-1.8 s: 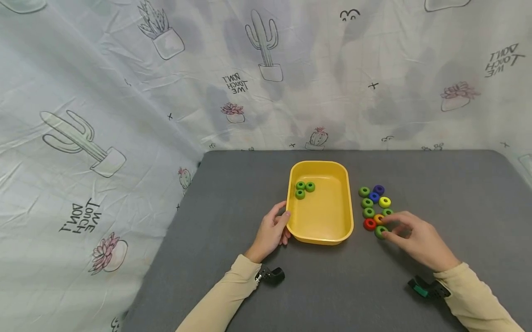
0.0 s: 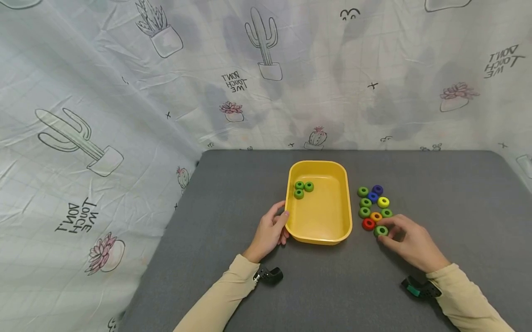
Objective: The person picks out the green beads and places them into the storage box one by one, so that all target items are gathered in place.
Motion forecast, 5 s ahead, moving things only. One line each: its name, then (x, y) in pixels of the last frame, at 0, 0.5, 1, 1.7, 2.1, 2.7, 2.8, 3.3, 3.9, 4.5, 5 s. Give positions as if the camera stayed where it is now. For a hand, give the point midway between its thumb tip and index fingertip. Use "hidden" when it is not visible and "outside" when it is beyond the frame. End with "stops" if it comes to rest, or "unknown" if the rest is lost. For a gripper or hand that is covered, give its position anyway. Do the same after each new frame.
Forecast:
green ring bead: (382, 231) (382, 230) (381, 228) (382, 217) (368, 209) (347, 194) (343, 193) (325, 184) (313, 182) (310, 185) (309, 188)
right hand: (377, 233) (378, 232) (375, 231) (376, 220) (363, 212) (342, 198) (338, 196) (320, 187) (309, 184) (306, 188) (305, 190)

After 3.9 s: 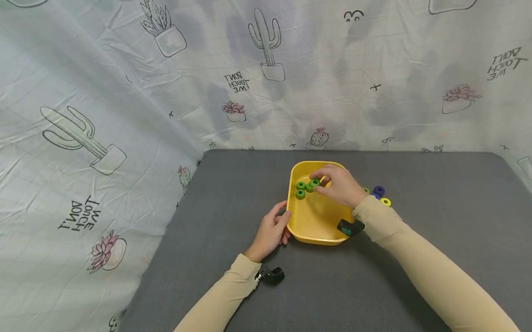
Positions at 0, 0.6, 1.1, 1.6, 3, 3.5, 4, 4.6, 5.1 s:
green ring bead: (315, 183) (312, 186) (311, 189) (309, 192) stops
right hand: (311, 184) (308, 189) (307, 191) (306, 194) (336, 184) (365, 196) (385, 210) (387, 216) (383, 217)

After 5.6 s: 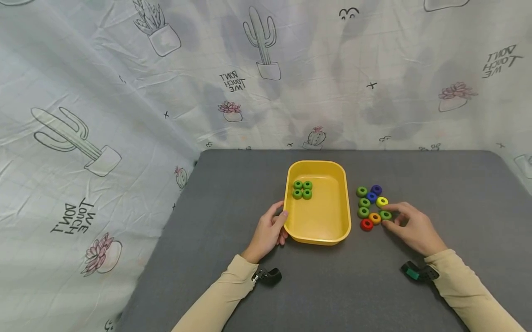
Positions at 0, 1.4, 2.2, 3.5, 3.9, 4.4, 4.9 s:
green ring bead: (386, 215) (387, 214) (384, 204) (355, 193) (346, 192) (328, 187) (310, 186)
right hand: (382, 217) (384, 216) (380, 206) (351, 196) (342, 194) (325, 190) (308, 188)

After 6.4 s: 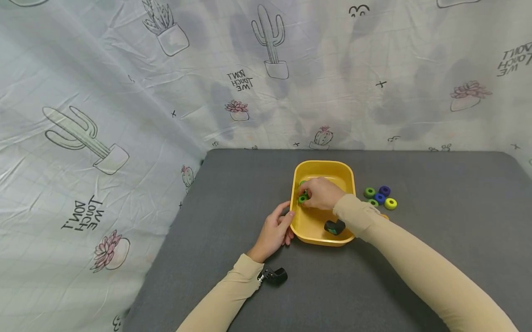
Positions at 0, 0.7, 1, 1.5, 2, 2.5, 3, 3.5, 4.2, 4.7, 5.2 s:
right hand: (298, 203) (301, 199) (306, 192) (322, 186) (342, 192) (362, 195) (369, 202) (370, 208) (368, 211) (363, 214) (363, 215)

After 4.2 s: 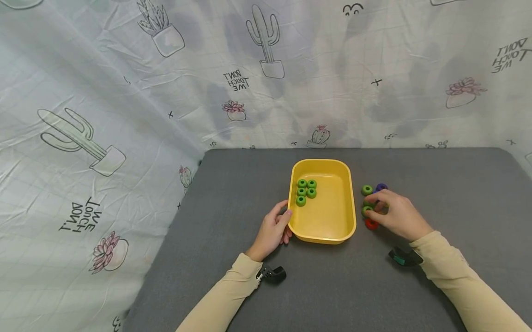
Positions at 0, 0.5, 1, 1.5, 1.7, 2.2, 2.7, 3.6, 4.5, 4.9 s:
green ring bead: (367, 210) (364, 212) (364, 211) (363, 212) (364, 210) (367, 203) (366, 200) (362, 198) (330, 190) (318, 189)
right hand: (365, 209) (360, 212) (360, 213) (359, 214) (360, 212) (363, 206) (364, 204) (358, 202) (327, 194) (315, 193)

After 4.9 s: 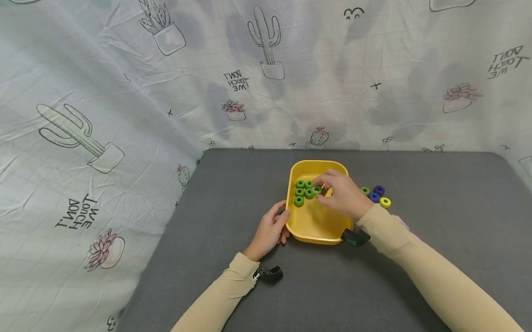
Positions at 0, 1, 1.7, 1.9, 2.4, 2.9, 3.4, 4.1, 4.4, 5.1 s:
green ring bead: (317, 190) (308, 197) stops
right hand: (313, 194) (305, 199) (305, 201) (305, 201) (308, 188) (326, 178) (349, 182) (362, 197) (364, 201) (359, 207)

